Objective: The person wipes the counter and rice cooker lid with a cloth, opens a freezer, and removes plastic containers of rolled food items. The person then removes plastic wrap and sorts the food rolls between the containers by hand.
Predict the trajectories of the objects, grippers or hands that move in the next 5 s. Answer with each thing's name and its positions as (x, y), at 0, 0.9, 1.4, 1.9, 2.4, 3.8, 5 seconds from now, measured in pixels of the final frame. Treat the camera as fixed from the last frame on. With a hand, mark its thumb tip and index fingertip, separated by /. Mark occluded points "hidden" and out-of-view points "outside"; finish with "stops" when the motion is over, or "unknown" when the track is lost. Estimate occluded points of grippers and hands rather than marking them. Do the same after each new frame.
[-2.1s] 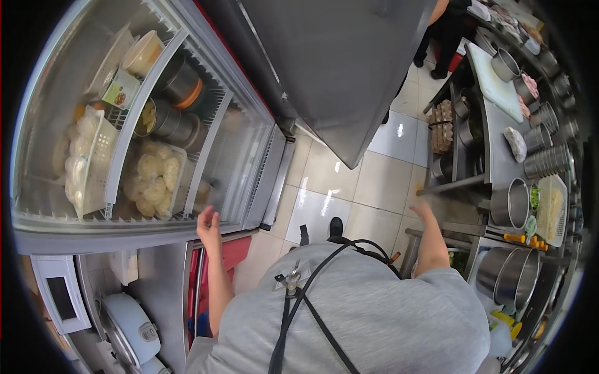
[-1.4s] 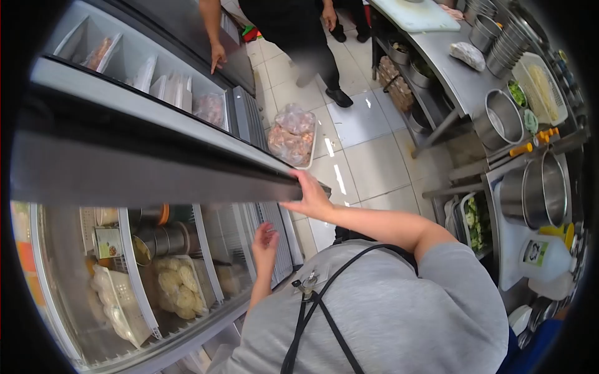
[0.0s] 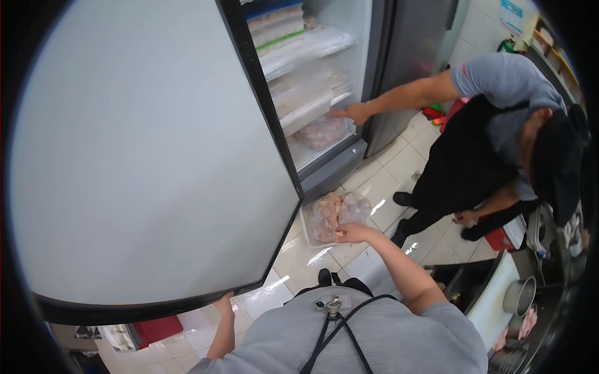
steel freezer door: (150, 164) (139, 172) stops
open plastic container of rolls: (307, 93) (297, 93) (330, 96) (335, 109) (364, 183) (172, 347) (115, 239)
white food roll with orange tip: hidden hidden (346, 120) (346, 120) (387, 202) (192, 352) hidden
left hand: (233, 294)/(221, 288) (306, 182)/(305, 184) (292, 121)/(301, 135) (318, 147)/(312, 139) (339, 219)/(335, 212) (174, 367)/(170, 364) (106, 259)/(104, 258)
right hand: (335, 242)/(334, 230) (322, 75)/(317, 73) (374, 97)/(364, 93) (368, 106)/(372, 104) (391, 165)/(392, 160) (355, 94)/(335, 80) (94, 333)/(86, 332)

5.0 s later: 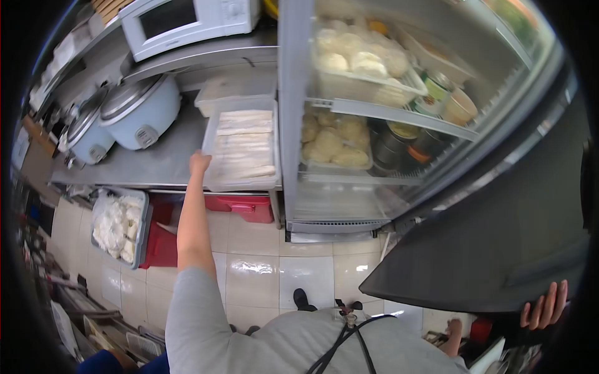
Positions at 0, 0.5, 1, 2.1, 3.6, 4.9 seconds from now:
steel freezer door: (501, 224) (501, 224) (472, 138) (468, 238) stops
frosted plastic container of rolls: (495, 183) (495, 183) (495, 183) (485, 176) (492, 229) (395, 363)
translucent plastic lid: hidden hidden hidden (489, 173) (497, 227) (407, 366)
left hand: (207, 157)/(201, 152) (328, 185)/(322, 169) (521, 359)/(538, 311) (539, 284)/(545, 302) (479, 190)/(471, 186) outside
right hand: (529, 297)/(534, 297) (472, 283)/(469, 277) (498, 250)/(494, 245) (477, 179)/(476, 182) (489, 253)/(487, 251) (393, 315)/(387, 321)

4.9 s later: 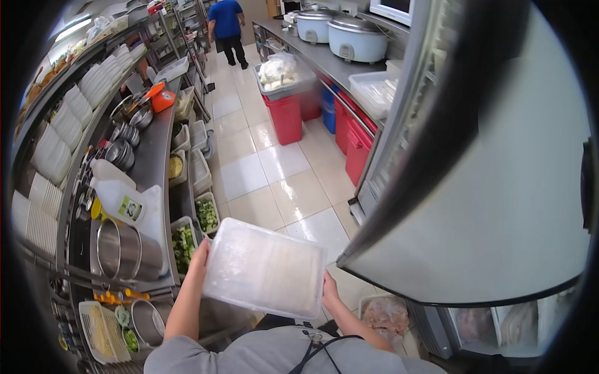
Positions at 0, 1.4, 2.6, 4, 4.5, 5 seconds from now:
frosted plastic container of rolls: (266, 269) (282, 71) (341, 57) (331, 43) stops
translucent plastic lid: (266, 266) (283, 77) (343, 63) (355, 46) (354, 36) (350, 43)
left hand: (206, 238)/(211, 252) (247, 71)/(253, 74) (318, 52)/(322, 57) (315, 42)/(318, 47) (336, 34)/(337, 37) (324, 40)/(327, 45)
right hand: (325, 270)/(315, 270) (318, 73)/(312, 76) (373, 69)/(376, 72) (379, 38)/(380, 41) (377, 28)/(379, 31) (375, 39)/(379, 41)

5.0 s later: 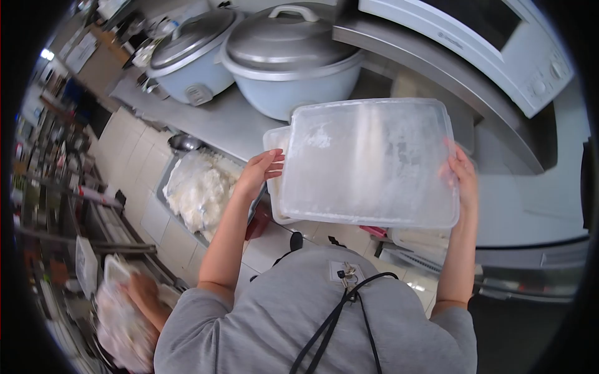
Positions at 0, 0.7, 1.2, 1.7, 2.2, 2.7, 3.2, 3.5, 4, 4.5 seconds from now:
translucent plastic lid: (370, 163) (354, 165) (287, 162) (285, 180) (236, 238) (251, 246) (253, 244) (257, 242) (260, 246) (267, 246)
white food roll: (371, 145) (340, 170) (306, 247) (306, 247) (306, 247) (306, 247) (287, 172) (329, 161) hidden hidden
left hand: (272, 153)/(280, 153) (271, 172)/(272, 171) (208, 172)/(228, 170) (199, 173)/(214, 170) (196, 213)/(205, 211) (221, 234)/(222, 226) (237, 236)/(237, 230) (238, 234)/(239, 227) (243, 234)/(243, 228) (249, 234)/(250, 227)
right hand: (450, 155)/(443, 141) (430, 125)/(416, 108) (398, 125)/(384, 97) (329, 135)/(321, 96) (219, 253)/(208, 226) (272, 220)/(261, 214) (306, 165)/(302, 155) (322, 146)/(320, 139) (437, 199)/(440, 181) (433, 236)/(434, 219)

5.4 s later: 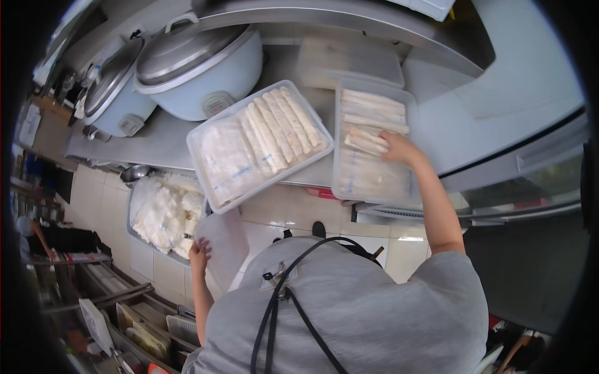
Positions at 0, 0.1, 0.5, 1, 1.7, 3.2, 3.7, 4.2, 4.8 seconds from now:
translucent plastic lid: (223, 248) (220, 250) (157, 257) (255, 130) hidden hidden hidden hidden hidden
white food roll with orange tip: (370, 140) (366, 145) (367, 148) (365, 161) (370, 169) (428, 145) (371, 163) hidden hidden
clear plastic wrap sheet: (373, 174) (373, 174) (373, 174) (373, 174) (373, 174) (380, 166) (369, 160) (369, 160) hidden
left hand: (203, 245)/(203, 238) (199, 246)/(199, 240) (113, 277)/(116, 273) (164, 143)/(170, 136) (290, 42)/(281, 33) (356, 152)/(354, 151) (340, 195)/(349, 193) (241, 175)/(243, 169) (267, 126)/(266, 129)
right hand: (384, 157)/(380, 138) (382, 160)/(378, 143) (379, 163)/(375, 147) (381, 176)/(376, 158) (386, 182)/(380, 164) (423, 163)/(427, 148) (383, 179)/(381, 161) (369, 135)/(372, 129) (292, 130)/(304, 117)

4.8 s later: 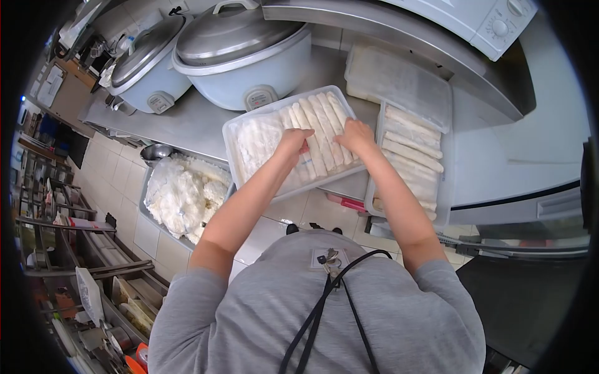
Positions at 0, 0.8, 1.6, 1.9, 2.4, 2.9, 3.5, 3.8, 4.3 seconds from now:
pair of white food rolls: (313, 138) (318, 135) (337, 112) (418, 157) (407, 188) hidden hidden hidden hidden
bunch of white food rolls: (335, 123) (335, 123) (335, 123) (335, 123) (335, 123) (336, 128) (327, 129) (364, 99) (409, 169)
left hand: (313, 131)/(310, 133) (318, 120)/(311, 119) (334, 92)/(330, 84) (312, 118)/(313, 112) (315, 124)/(313, 120) (311, 111)/(306, 106) (312, 134)/(304, 117) stops
right hand: (336, 139)/(349, 128) (327, 130)/(335, 117) (344, 118)/(338, 107) (422, 165)/(414, 155) (411, 192)/(410, 183) (340, 120)/(345, 106) (308, 114)/(320, 87) (356, 78)/(371, 52) (402, 172)/(397, 151)

